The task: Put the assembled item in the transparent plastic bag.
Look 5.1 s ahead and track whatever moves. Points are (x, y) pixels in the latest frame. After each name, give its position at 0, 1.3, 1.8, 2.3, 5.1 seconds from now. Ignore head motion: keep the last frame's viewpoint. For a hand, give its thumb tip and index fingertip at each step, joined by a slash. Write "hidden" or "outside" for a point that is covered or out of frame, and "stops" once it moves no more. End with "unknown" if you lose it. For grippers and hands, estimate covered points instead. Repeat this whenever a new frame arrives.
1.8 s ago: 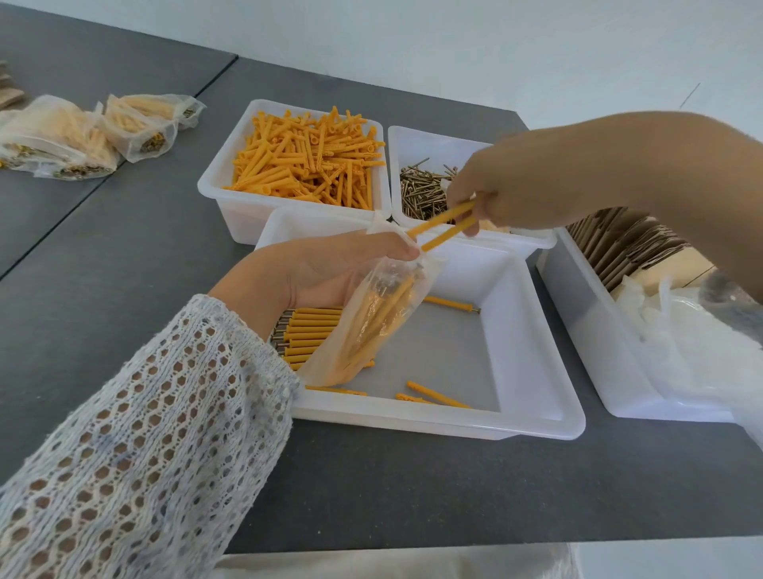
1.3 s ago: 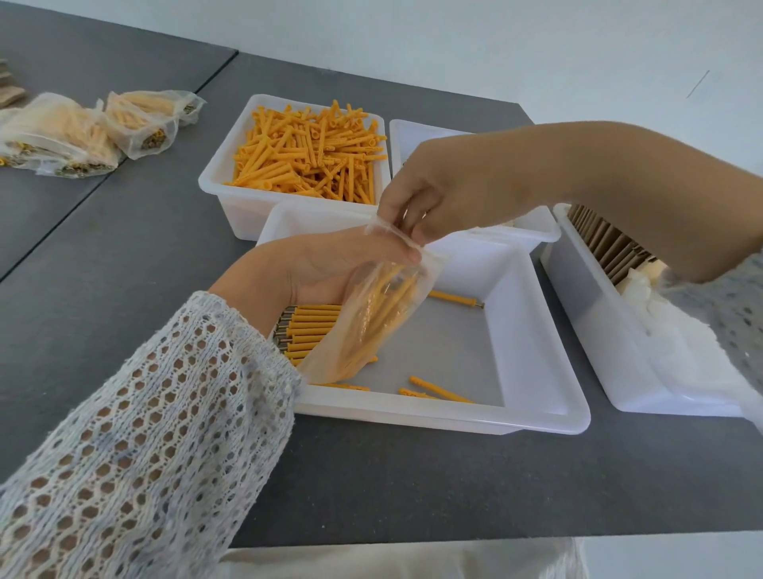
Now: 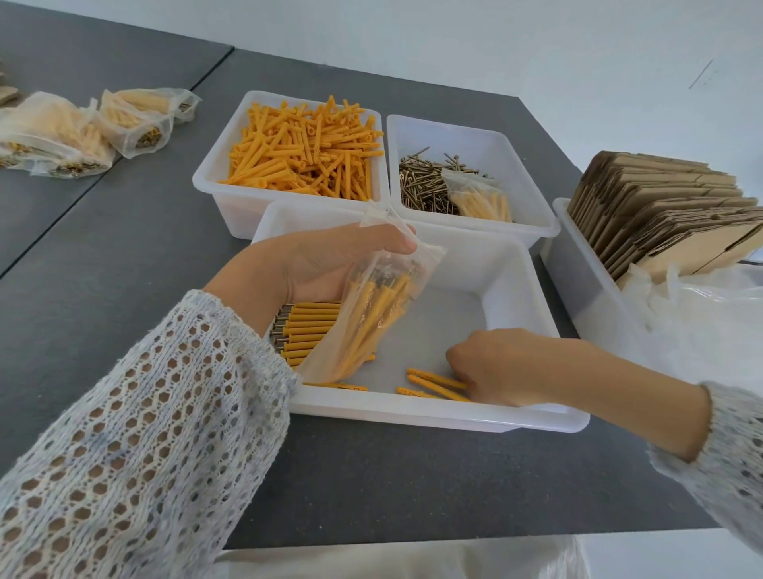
pair of yellow screw anchors: (444, 384) (456, 353) (481, 189) (427, 231) hidden
right hand: (466, 374)/(479, 379) (466, 354)/(472, 364) (508, 186)/(519, 200) (444, 206)/(431, 213) (452, 209)/(431, 227)

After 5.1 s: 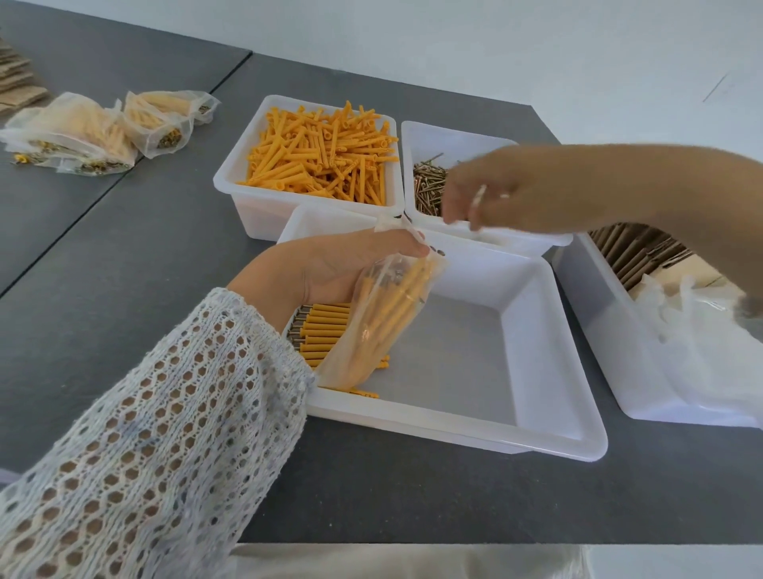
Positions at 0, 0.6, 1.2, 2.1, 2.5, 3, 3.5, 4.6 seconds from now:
clear zip bag of yellow anchors: (384, 310) (379, 309) (415, 290) (475, 305) (482, 302) (475, 299) (472, 297) (481, 276)
large white plastic tray: (435, 338) (415, 321) stops
left hand: (428, 255)/(445, 260) (427, 249)/(432, 245) (447, 237)/(474, 219) (431, 271)/(448, 283) (446, 246)/(447, 268) (434, 237)/(436, 247) (448, 241)/(452, 249) (489, 189)/(485, 210)
right hand: (468, 215)/(447, 232) (464, 424)/(472, 418) (470, 257)/(464, 238) (529, 287)/(542, 292) (532, 271)/(544, 261) (529, 269)/(529, 278) (506, 269)/(513, 233) (551, 253)/(560, 262)

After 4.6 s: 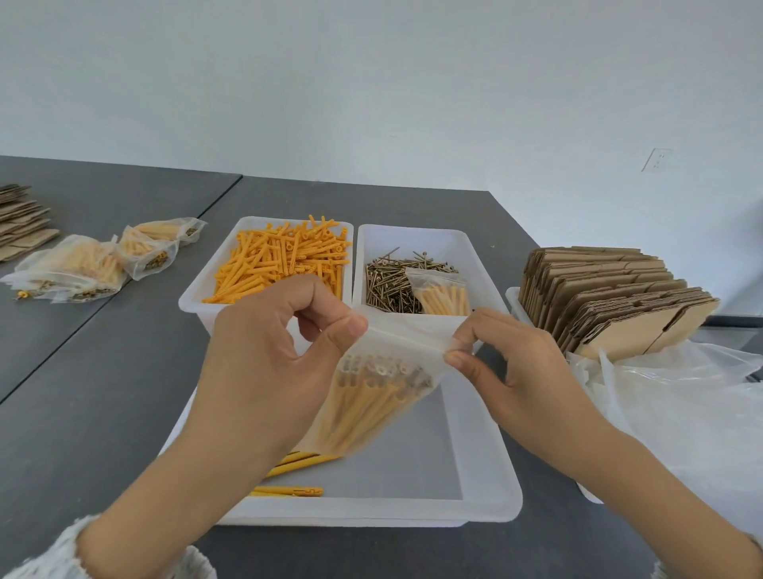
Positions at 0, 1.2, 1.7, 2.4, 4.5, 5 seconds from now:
clear zip bag of yellow anchors: (372, 384) (414, 260) (444, 294) (392, 289) stops
clear zip bag: hidden hidden (680, 406) (499, 353) hidden hidden
left hand: (357, 316)/(347, 337) (439, 245)/(417, 248) (464, 284)/(449, 255) (393, 337)/(388, 366) unknown
right hand: (447, 352)/(454, 360) (696, 399)/(727, 361) (761, 401)/outside (565, 387)/(568, 395) unknown

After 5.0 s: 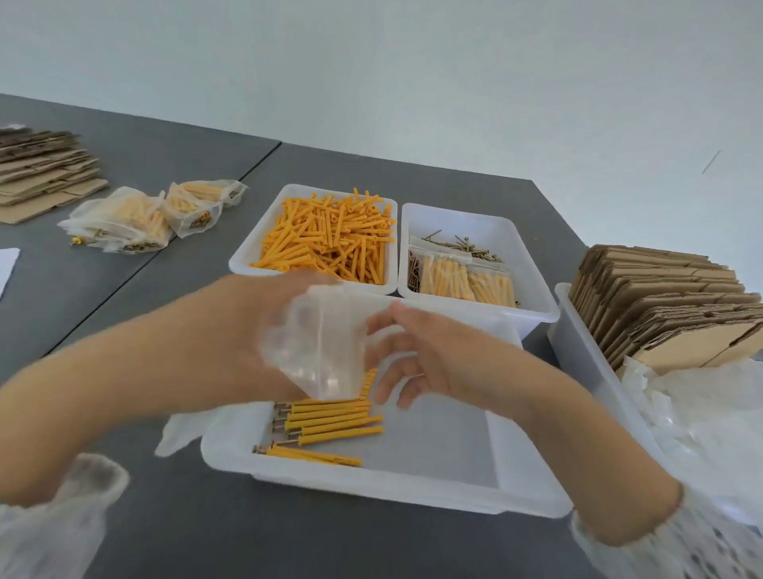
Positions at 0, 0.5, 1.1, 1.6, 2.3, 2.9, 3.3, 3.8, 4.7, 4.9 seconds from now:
clear zip bag: hidden (228, 316) (235, 307) (285, 321) (330, 346) (315, 327) (314, 324) (319, 327) stops
small bunch of yellow screw anchors: hidden (318, 403) (303, 392) (378, 326) (357, 302) hidden hidden hidden hidden hidden
small bunch of yellow screw anchors: hidden hidden hidden (341, 379) (341, 379) (341, 381) (341, 382) (397, 288) hidden hidden
right hand: (377, 304)/(353, 335) (307, 406)/(308, 374) (329, 386)/(324, 392) (369, 312)/(369, 328) (363, 253)/(353, 285) (324, 368)/(320, 358) (341, 380)/(344, 382) (400, 274)/(400, 282) (370, 302)/(369, 320) (343, 391)/(358, 381)

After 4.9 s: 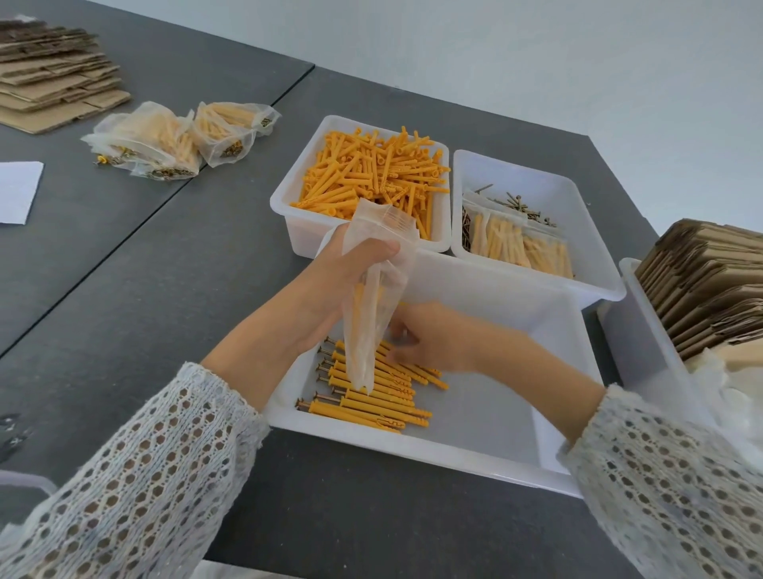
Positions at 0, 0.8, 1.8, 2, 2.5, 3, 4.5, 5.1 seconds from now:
small bunch of yellow screw anchors: (403, 357) (471, 272) hidden hidden hidden hidden hidden hidden
small bunch of yellow screw anchors: (406, 316) (406, 316) hidden hidden (397, 353) (435, 347) hidden hidden
left hand: (397, 249)/(391, 232) (406, 261)/(397, 246) (406, 261)/(413, 246) (406, 258)/(404, 240) (395, 244)/(395, 233) (399, 241)/(394, 231) (391, 238)/(405, 234) (390, 240)/(399, 229)
right hand: (386, 351)/(401, 342) (472, 243)/(465, 261) (395, 305)/(390, 312) (391, 311)/(386, 305) (375, 316)/(386, 324) (413, 339)/(434, 342) (380, 319)/(385, 330) (381, 350)/(404, 358)

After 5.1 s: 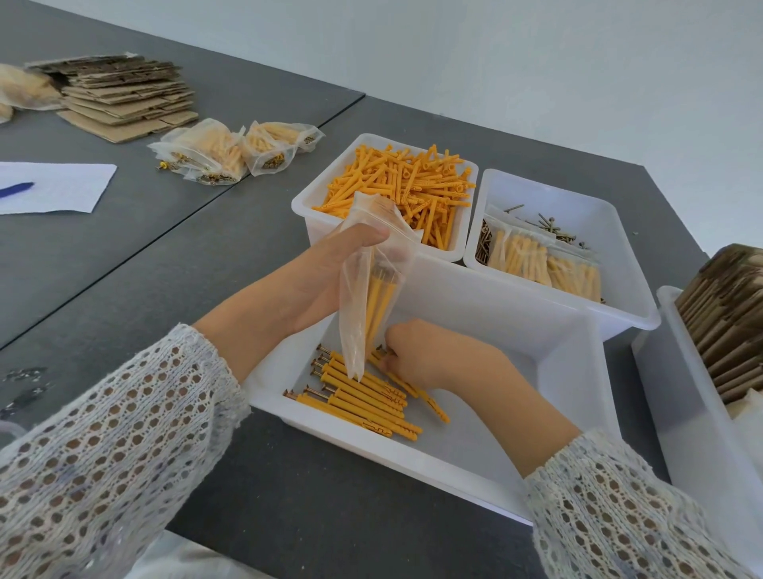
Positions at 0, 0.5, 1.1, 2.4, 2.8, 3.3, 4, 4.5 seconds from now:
clear zip bag: (374, 281) (373, 280) (372, 279) (379, 295) (369, 279) (361, 274) (366, 277) (377, 299)
small bunch of yellow screw anchors: (411, 384) (410, 366) (408, 375) hidden hidden hidden hidden hidden
small bunch of yellow screw anchors: hidden hidden hidden (383, 378) (381, 380) (387, 382) (437, 273) (458, 205)
left hand: (386, 237)/(403, 231) (385, 236)/(400, 230) (387, 235)/(397, 229) (404, 256)/(414, 240) (386, 235)/(392, 219) (373, 222)/(389, 215) (376, 228)/(400, 234) (408, 264)/(418, 240)
right hand: (381, 355)/(402, 366) (386, 329)/(396, 352) (381, 349)/(389, 355) (441, 251)/(429, 270) (352, 373)/(366, 365) (366, 365)/(387, 374) (431, 258)/(438, 277) (453, 211)/(442, 213)

